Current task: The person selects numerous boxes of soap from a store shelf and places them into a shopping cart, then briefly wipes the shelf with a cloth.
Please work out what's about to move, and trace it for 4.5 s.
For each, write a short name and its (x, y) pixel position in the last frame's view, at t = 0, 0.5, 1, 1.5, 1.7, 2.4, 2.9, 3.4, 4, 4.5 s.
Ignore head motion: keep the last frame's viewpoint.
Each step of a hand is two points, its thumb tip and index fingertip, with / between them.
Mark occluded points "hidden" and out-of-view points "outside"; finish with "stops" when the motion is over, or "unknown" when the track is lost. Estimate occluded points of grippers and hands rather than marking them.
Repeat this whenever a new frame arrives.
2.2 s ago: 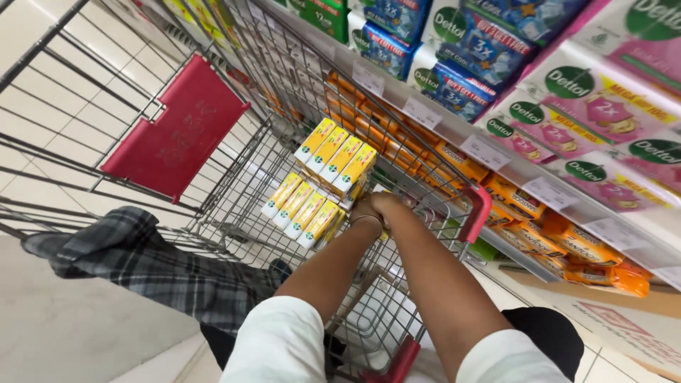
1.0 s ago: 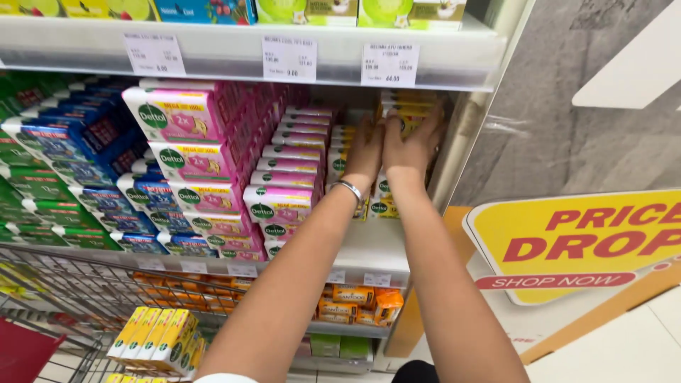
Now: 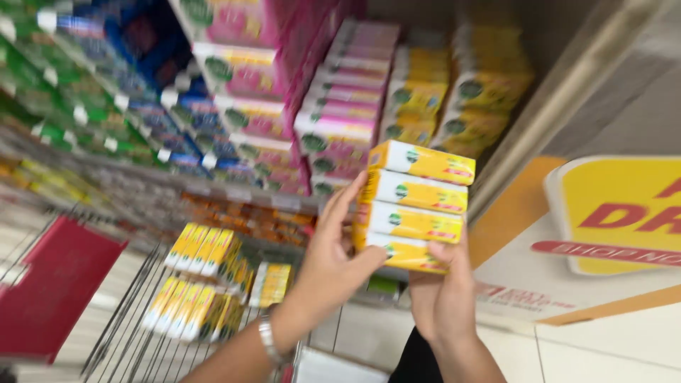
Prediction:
yellow Dettol soap multipack: (417, 207) (257, 250) (287, 278) (271, 261) (269, 267) (263, 286) stops
yellow Dettol soap multipack: (417, 80) (417, 80) (417, 80) (417, 80) (417, 80) (417, 80) (415, 73) (419, 101) (396, 217) (252, 256)
left hand: (381, 251)/(362, 172) (237, 252)/(234, 234) (272, 283)/(261, 265) (283, 287)/(280, 258) (296, 247)/(294, 224) (423, 120)/(386, 94) (430, 123)/(383, 98) (429, 154)/(388, 130) (387, 251)/(351, 208) (235, 268)/(231, 252)
right hand: (433, 243)/(438, 196) (261, 251)/(259, 242) (267, 277)/(280, 276) (271, 268)/(268, 258) (330, 240)/(319, 235) (426, 122)/(448, 95) (426, 128)/(445, 100) (455, 122)/(459, 116) (425, 246)/(431, 207) (258, 274)/(255, 257)

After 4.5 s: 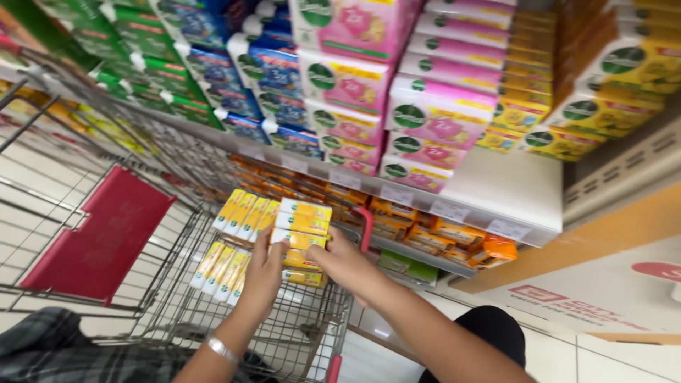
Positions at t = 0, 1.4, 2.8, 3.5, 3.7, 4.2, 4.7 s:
yellow Dettol soap multipack: (301, 232) (314, 256) (314, 256) (314, 256) (314, 256) hidden hidden
yellow Dettol soap multipack: (521, 101) (511, 92) (512, 142) (414, 212) (321, 229) (299, 241) (306, 241)
left hand: (282, 242)/(278, 224) (500, 149)/(465, 111) (503, 158)/(473, 140) (406, 250)/(367, 197) (308, 235)/(287, 209) (295, 252)/(282, 241) (470, 214)/(484, 178)
right hand: (308, 252)/(302, 233) (517, 155)/(535, 129) (502, 180)/(529, 174) (416, 247)/(473, 187) (326, 248)/(344, 197) (304, 259)/(320, 220) (484, 195)/(484, 183)

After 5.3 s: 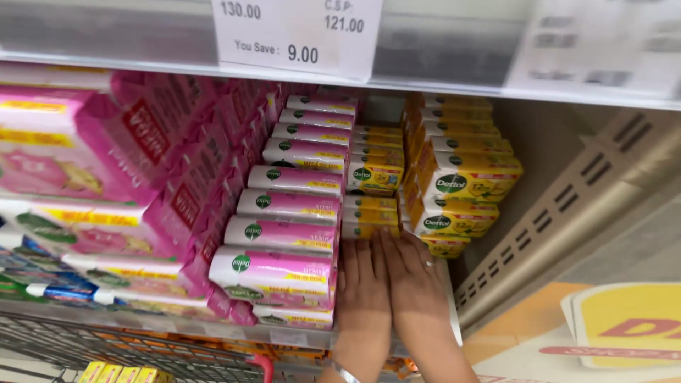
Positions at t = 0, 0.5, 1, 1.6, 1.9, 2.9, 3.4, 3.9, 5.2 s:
yellow Dettol soap multipack: (370, 221) (383, 280) (400, 317) outside outside hidden hidden outside outside
yellow Dettol soap multipack: (470, 165) (470, 165) (470, 165) (470, 165) (470, 165) (470, 173) (439, 175) (454, 304) outside
left hand: (380, 279)/(370, 236) (399, 334)/(391, 295) (387, 358)/(359, 319) outside outside (407, 227)/(401, 197) (400, 207)/(388, 180) (439, 357)/(401, 333) outside
right hand: (391, 276)/(384, 233) (402, 337)/(406, 291) (419, 325)/(416, 303) outside outside (449, 209)/(509, 179) (439, 230)/(494, 202) (499, 368)/(515, 334) outside

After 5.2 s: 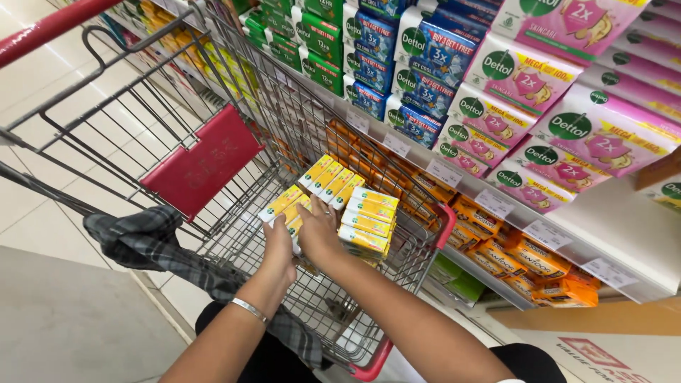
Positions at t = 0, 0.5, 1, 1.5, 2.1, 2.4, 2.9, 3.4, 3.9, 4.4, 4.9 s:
yellow Dettol soap multipack: (289, 216) (306, 221) (306, 221) (306, 221) (306, 221) (306, 221) hidden hidden hidden hidden hidden
yellow Dettol soap multipack: outside outside outside outside outside (416, 223) (307, 205) (301, 210) stops
yellow Dettol soap multipack: (666, 194) (666, 194) (666, 194) (666, 194) (666, 194) (666, 194) (666, 194) (666, 194) (666, 194) outside (667, 177)
left hand: (281, 212)/(280, 212) (474, 261)/(445, 197) outside/(672, 136) (623, 157)/(615, 166) (602, 302)/(591, 219) (391, 253)/(364, 210) (299, 229)/(292, 202) (375, 262)/(323, 229) (623, 239)/(625, 204) (654, 181)/(628, 150) (626, 179)/(606, 166)
right hand: (308, 225)/(301, 204) (515, 242)/(511, 233) outside outside (654, 316)/outside (443, 258)/(473, 207) (321, 217)/(329, 190) (413, 249)/(406, 234) (677, 224)/outside outside (659, 198)/outside

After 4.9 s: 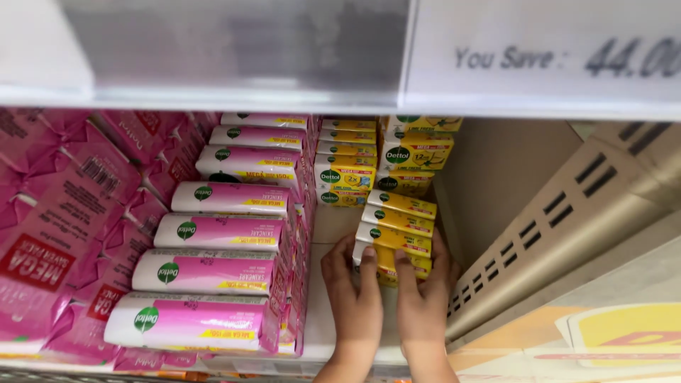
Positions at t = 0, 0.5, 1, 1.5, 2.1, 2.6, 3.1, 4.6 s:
yellow Dettol soap multipack: (395, 236) (407, 318) outside outside outside outside stops
left hand: (369, 252)/(355, 238) (375, 321)/(359, 300) outside outside outside outside (361, 381)/(365, 351) (353, 208)/(341, 179)
right hand: (402, 256)/(430, 232) (413, 337)/(445, 294) outside outside outside outside (403, 321)/(405, 299) (369, 195)/(403, 165)

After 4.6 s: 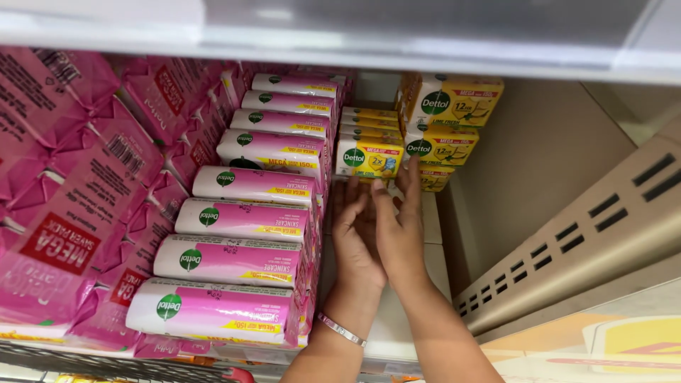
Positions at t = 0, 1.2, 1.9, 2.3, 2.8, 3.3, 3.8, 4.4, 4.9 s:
yellow Dettol soap multipack: (369, 147) outside outside outside outside outside hidden hidden hidden
yellow Dettol soap multipack: (358, 214) (358, 214) (358, 214) (358, 214) (358, 214) (358, 214) (358, 214) (374, 167) (366, 166)
left hand: (363, 199)/(351, 170) (378, 358)/(359, 310) outside outside outside outside (375, 360)/(372, 314) (367, 204)/(364, 170) (370, 206)/(362, 171)
right hand: (380, 186)/(415, 157) outside/(478, 361) outside outside outside outside (390, 351)/(384, 313) (392, 215)/(385, 173) (379, 208)/(380, 176)

